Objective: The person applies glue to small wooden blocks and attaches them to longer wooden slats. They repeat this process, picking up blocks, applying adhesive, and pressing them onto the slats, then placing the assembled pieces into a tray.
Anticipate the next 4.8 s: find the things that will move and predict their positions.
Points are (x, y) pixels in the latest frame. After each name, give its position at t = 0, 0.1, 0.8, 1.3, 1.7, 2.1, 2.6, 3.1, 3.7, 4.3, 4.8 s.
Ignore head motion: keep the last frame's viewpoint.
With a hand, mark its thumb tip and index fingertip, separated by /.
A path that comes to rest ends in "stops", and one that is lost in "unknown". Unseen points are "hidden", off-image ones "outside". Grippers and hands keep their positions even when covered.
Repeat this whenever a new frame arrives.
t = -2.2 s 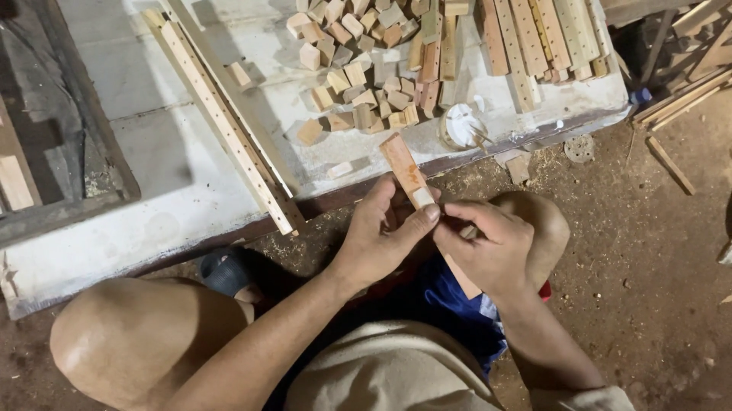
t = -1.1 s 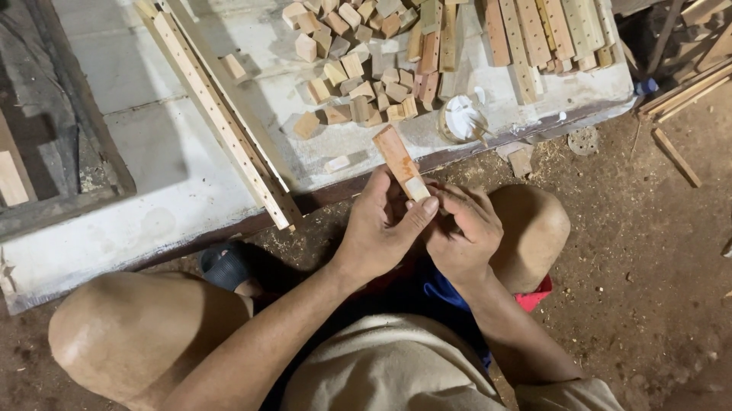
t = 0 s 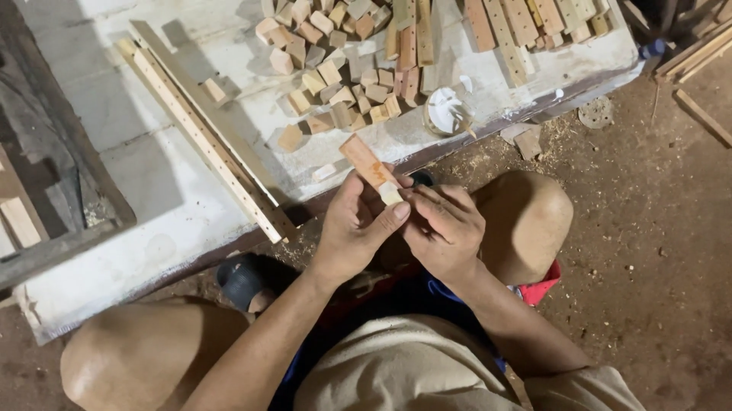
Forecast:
reddish wooden slat: (406, 213) (405, 215) (408, 212) (417, 205) (409, 210) (409, 211) (415, 198) (410, 207) (404, 206) (397, 207) (400, 186)
small pale wooden block: (390, 194) (389, 195) (391, 193) (403, 184) (392, 191) (391, 190) (401, 176) (396, 189) (386, 186) (378, 185) (370, 180)
left hand: (405, 206)/(391, 166) (403, 207)/(390, 168) (408, 204)/(392, 170) (416, 212)/(396, 163) (406, 202)/(394, 168) (402, 200)/(393, 168) (374, 181)/(393, 153) (391, 191)/(392, 156) (399, 194)/(387, 162) (389, 190)/(378, 164) (223, 151)/(320, 140)
right hand: (396, 201)/(399, 195) (396, 200)/(399, 195) (401, 199)/(404, 196) (400, 197)/(411, 184) (396, 197)/(401, 194) (396, 195)/(400, 192) (401, 195)/(414, 173) (403, 198)/(413, 190) (398, 192)/(403, 193) (391, 189)/(393, 190) (425, 205)/(426, 184)

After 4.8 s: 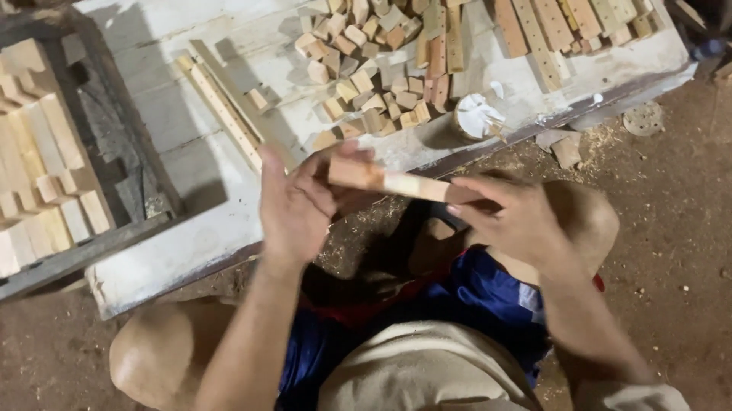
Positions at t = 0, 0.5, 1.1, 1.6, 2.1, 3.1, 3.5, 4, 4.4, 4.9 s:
reddish wooden slat: (429, 190) (380, 241) (322, 187) (434, 230) (430, 233) stops
small pale wooden block: (400, 183) (352, 299) (378, 245) (477, 288) (476, 288) hidden hidden hidden hidden hidden
small pale wooden block: (355, 176) (355, 176) (383, 157) (455, 195) (453, 205) (410, 222) (411, 221) (410, 221) (407, 221) (407, 214)
left hand: (268, 152)/(355, 143) (380, 275)/(383, 259) (332, 192)/(327, 177) (437, 234)/(435, 216) (429, 227)/(432, 215) (424, 231)/(410, 199) (421, 229)/(409, 200) (422, 228)/(405, 198) stops
right hand: (454, 208)/(455, 187) (395, 247)/(378, 221) (379, 177)/(391, 158) (440, 205)/(449, 189) (449, 221)/(460, 201) (421, 225)/(429, 225) (419, 226)/(428, 226) (421, 224)/(427, 230) (417, 222)/(422, 235) (416, 218)/(430, 228)

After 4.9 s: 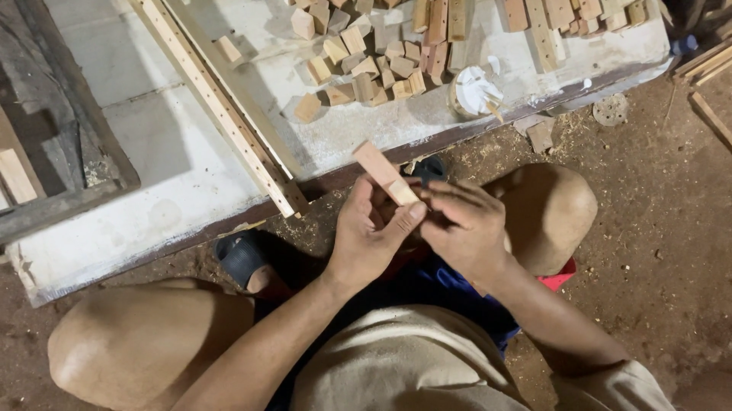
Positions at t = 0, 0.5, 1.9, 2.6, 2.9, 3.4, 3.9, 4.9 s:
small pale wooden block: (401, 193) (403, 193) (407, 198) (407, 197) (407, 193) (408, 194) (413, 194) (416, 195)
left hand: (418, 203)/(400, 172) (415, 206)/(402, 168) (418, 208)/(406, 176) (418, 207)/(406, 173) (417, 200)/(409, 169) (416, 204)/(406, 171) (408, 189)/(415, 165) (408, 207)/(415, 164)

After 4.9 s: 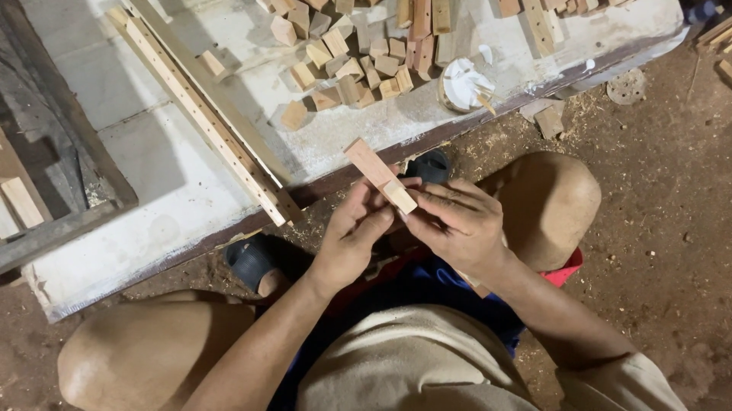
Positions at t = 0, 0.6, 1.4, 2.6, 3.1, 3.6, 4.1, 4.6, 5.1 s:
reddish wooden slat: (417, 217) (415, 219) (416, 219) (364, 208) (230, 140) (114, 98) (68, 73) (66, 79) (51, 83)
small pale wooden block: hidden (465, 278) (467, 278) (400, 275) (268, 205) (142, 151) (90, 136) (95, 140) (76, 146)
small pale wooden block: (400, 198) (391, 198) (390, 191) (333, 154) (186, 64) (45, 8) (27, 6) (33, 20) (15, 21)
left hand: (393, 211)/(398, 166) (405, 210)/(392, 169) (403, 203)/(389, 172) (323, 167)/(318, 148) (164, 179)/(169, 154) outside/(24, 232) (59, 203)/(51, 211) (77, 207)/(63, 205) (44, 212)/(43, 212)
right hand: (402, 204)/(409, 196) (405, 203)/(404, 200) (404, 202)/(402, 201) (343, 228)/(354, 218) (149, 162)/(169, 149) (1, 117)/(36, 116) outside/(7, 87) outside/(6, 101) outside

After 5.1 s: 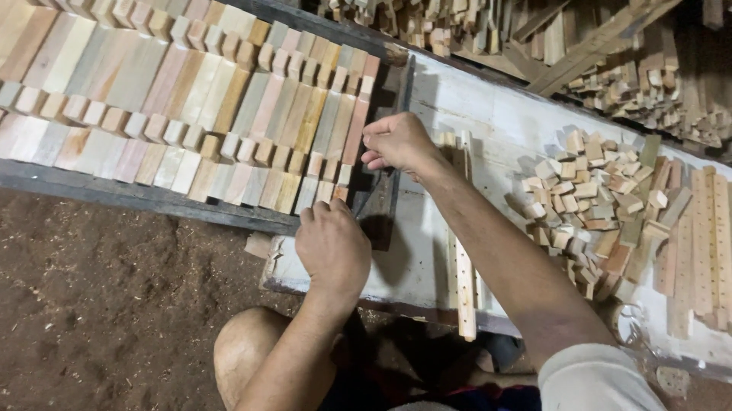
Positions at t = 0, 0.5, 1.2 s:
reddish wooden slat: (356, 129) (324, 130) (324, 130)
small pale wooden block: (344, 175) (315, 167) (315, 167)
small pale wooden block: (366, 87) (336, 73) (336, 73)
left hand: (343, 223)/(338, 221) (482, 246)/(474, 251) (647, 294)/(623, 278)
right hand: (367, 140)/(368, 134) (522, 260)/(512, 245) (636, 288)/(638, 308)

